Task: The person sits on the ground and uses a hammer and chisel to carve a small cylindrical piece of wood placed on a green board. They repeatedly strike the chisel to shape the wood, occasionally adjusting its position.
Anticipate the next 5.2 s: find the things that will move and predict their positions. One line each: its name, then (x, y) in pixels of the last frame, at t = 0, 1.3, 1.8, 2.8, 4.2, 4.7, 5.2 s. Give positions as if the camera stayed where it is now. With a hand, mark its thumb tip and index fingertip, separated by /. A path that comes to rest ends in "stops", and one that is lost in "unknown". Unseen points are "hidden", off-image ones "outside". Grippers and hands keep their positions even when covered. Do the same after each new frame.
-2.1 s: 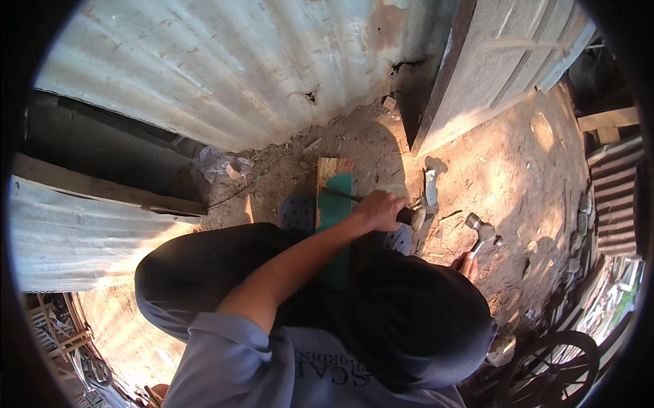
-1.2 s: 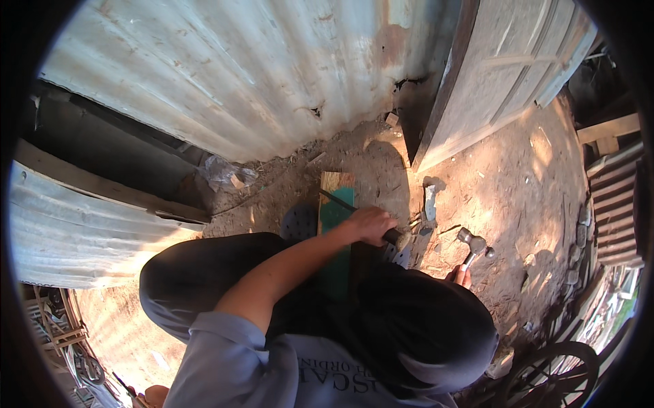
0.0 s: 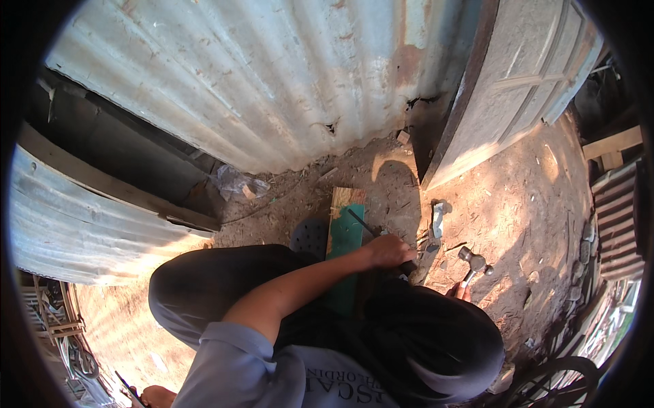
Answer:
wooden-handled chisel: (385, 245) (357, 230) (364, 215) (381, 233) (391, 244) (396, 226) (370, 169)
ball-peen hammer: (468, 277) (472, 291) (470, 283) (466, 279) (462, 280) (466, 277) (485, 206)
left hand: (405, 259)/(404, 257) (354, 242)/(357, 233) (377, 230)/(376, 222) (398, 252)/(405, 235) (399, 263)/(409, 254) (412, 245)/(418, 221) (389, 178)/(386, 166)
right hand: (469, 285)/(459, 288) (461, 291)/(456, 296) (462, 288)/(456, 293) (464, 284)/(453, 291) (458, 283)/(450, 287) (464, 278)/(455, 286) (479, 210)/(482, 220)

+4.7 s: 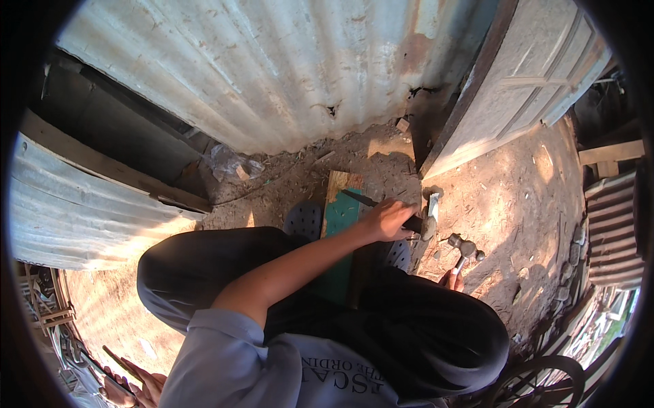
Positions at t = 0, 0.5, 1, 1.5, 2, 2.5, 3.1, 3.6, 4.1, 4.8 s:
wooden-handled chisel: (390, 213) (368, 154) (366, 154) (359, 168) (367, 166) (363, 168) (372, 179) (369, 181) (383, 214) (383, 213)
ball-peen hammer: (458, 267) (484, 196) (408, 150) (419, 170) (421, 167) (417, 171) (411, 182) (403, 183) (442, 180) (435, 178)
left hand: (406, 232)/(413, 209) (387, 164)/(384, 152) (382, 159)/(379, 156) (379, 170)/(373, 157) (386, 168)/(380, 158) (387, 173)/(378, 162) (393, 176)/(388, 166) (392, 177)/(388, 166) (402, 227)/(400, 212) (398, 230)/(405, 204)
right hand: (456, 268)/(447, 276) (478, 200)/(480, 210) (404, 155)/(417, 163) (418, 179)/(424, 179) (417, 180)/(424, 178) (412, 183)/(418, 185) (408, 193)/(414, 191) (405, 194)/(415, 191) (435, 179)/(440, 197) (429, 181)/(434, 199)

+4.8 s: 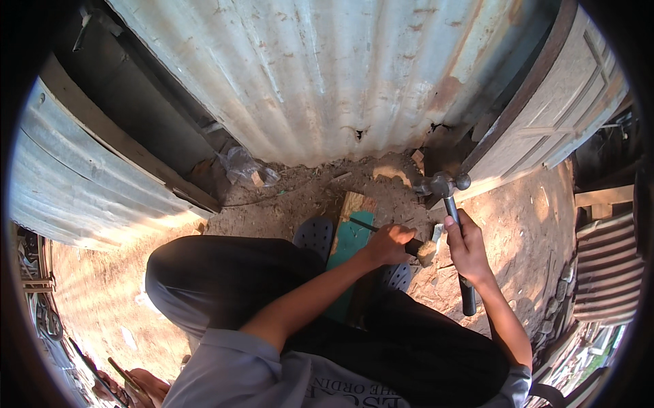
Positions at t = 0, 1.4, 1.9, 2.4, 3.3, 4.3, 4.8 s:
wooden-handled chisel: (393, 238) (403, 229) (397, 228) (396, 231) (398, 238) (393, 238) (388, 237)
ball-peen hammer: (453, 212) (483, 270) (460, 262) (453, 263) (482, 280) (462, 278) (452, 277)
left hand: (406, 255)/(415, 231) (419, 237)/(417, 226) (414, 235)/(413, 226) (411, 238)/(411, 230) (412, 250)/(412, 237) (407, 252)/(408, 238) (406, 248)/(407, 236)
right hand: (449, 215)/(449, 230) (477, 268)/(467, 274) (462, 265)/(453, 273) (459, 267)/(450, 269) (482, 280)/(472, 284) (452, 277)/(444, 286) (453, 280)/(445, 288)

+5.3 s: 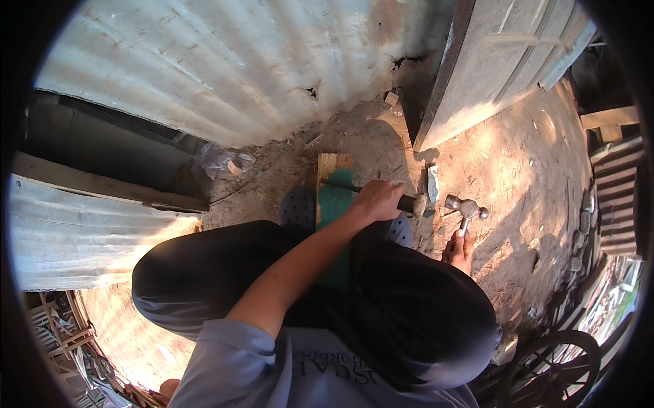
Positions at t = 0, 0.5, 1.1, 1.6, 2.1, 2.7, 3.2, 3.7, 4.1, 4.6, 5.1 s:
wooden-handled chisel: (378, 196) (356, 195) (383, 192) (323, 127) (328, 132) (333, 135) (336, 138) (340, 139) (337, 139) (342, 142) (349, 145)
ball-peen hammer: (463, 227) (457, 236) (469, 229) (489, 178) (444, 24) (377, 2) outside (397, 5) (390, 9) (385, 32) (391, 119)
left hand: (394, 210)/(394, 197) (364, 212)/(368, 201) (399, 206)/(400, 191) (340, 128)/(338, 131) (343, 136)/(339, 136) (350, 138)/(346, 135) (351, 142)/(346, 137) (354, 143)/(350, 137) (350, 143)/(345, 140) (355, 146)/(351, 138) (364, 148)/(361, 140)
right hand: (458, 229)/(451, 240) (456, 237)/(448, 244) (467, 232)/(460, 240) (486, 180)/(479, 192) (438, 32)/(455, 53) (369, 9)/(396, 28) (392, 7)/(407, 25) (393, 11)/(409, 29) (387, 16)/(404, 33) (383, 40)/(402, 51) (393, 124)/(406, 129)

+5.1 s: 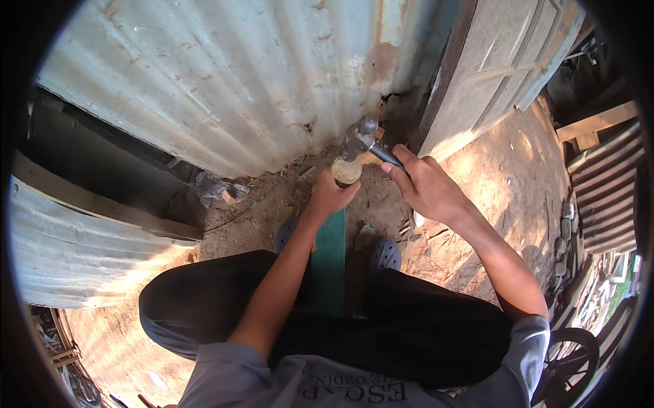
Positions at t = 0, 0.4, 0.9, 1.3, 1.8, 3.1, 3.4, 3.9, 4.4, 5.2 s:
wooden-handled chisel: (344, 178) (343, 180) (338, 176) (339, 176) (375, 215) (378, 204) (377, 204) (379, 203) (376, 203) (373, 216)
ball-peen hammer: (387, 158) (384, 166) (395, 143) (379, 164) (458, 183) (513, 234) (465, 219) (446, 219) (477, 219) (451, 230)
left hand: (358, 181)/(355, 174) (356, 180)/(352, 171) (353, 177)/(351, 169) (355, 175)/(351, 167) (395, 226)/(394, 215) (398, 208)/(395, 195) (395, 207)/(392, 194) (399, 206)/(393, 193) (397, 208)/(391, 196) (392, 227)/(387, 218)
right hand: (390, 163)/(400, 166) (385, 171)/(395, 169) (401, 144)/(406, 149) (383, 174)/(388, 164) (453, 183)/(455, 192) (511, 230)/(501, 236) (466, 221)/(458, 231) (453, 221)/(444, 227) (470, 219)/(459, 229) (451, 231)/(445, 241)

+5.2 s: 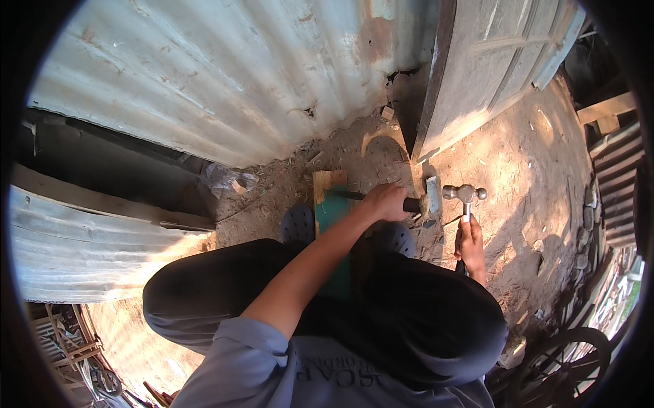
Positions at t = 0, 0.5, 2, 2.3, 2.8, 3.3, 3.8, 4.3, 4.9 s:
wooden-handled chisel: (383, 201) (383, 197) (381, 190) (382, 190) (384, 186) (380, 189) (379, 197) (379, 204) (381, 207)
ball-peen hammer: (466, 215) (508, 213) (482, 216) (491, 215) (470, 205) (473, 204) (479, 212) (484, 214) (484, 233)
left hand: (403, 212)/(398, 202) (402, 202)/(401, 191) (404, 196)/(398, 189) (406, 198)/(399, 188) (405, 194)/(400, 178) (401, 196)/(398, 182) (400, 207)/(397, 188) (402, 217)/(397, 200) (404, 222)/(399, 206)
right hand: (465, 217)/(459, 228) (508, 213)/(496, 221) (481, 217)/(473, 227) (490, 216)/(481, 225) (460, 207)/(455, 218) (471, 206)/(462, 217) (477, 214)/(469, 224) (481, 216)/(474, 224) (484, 232)/(475, 242)

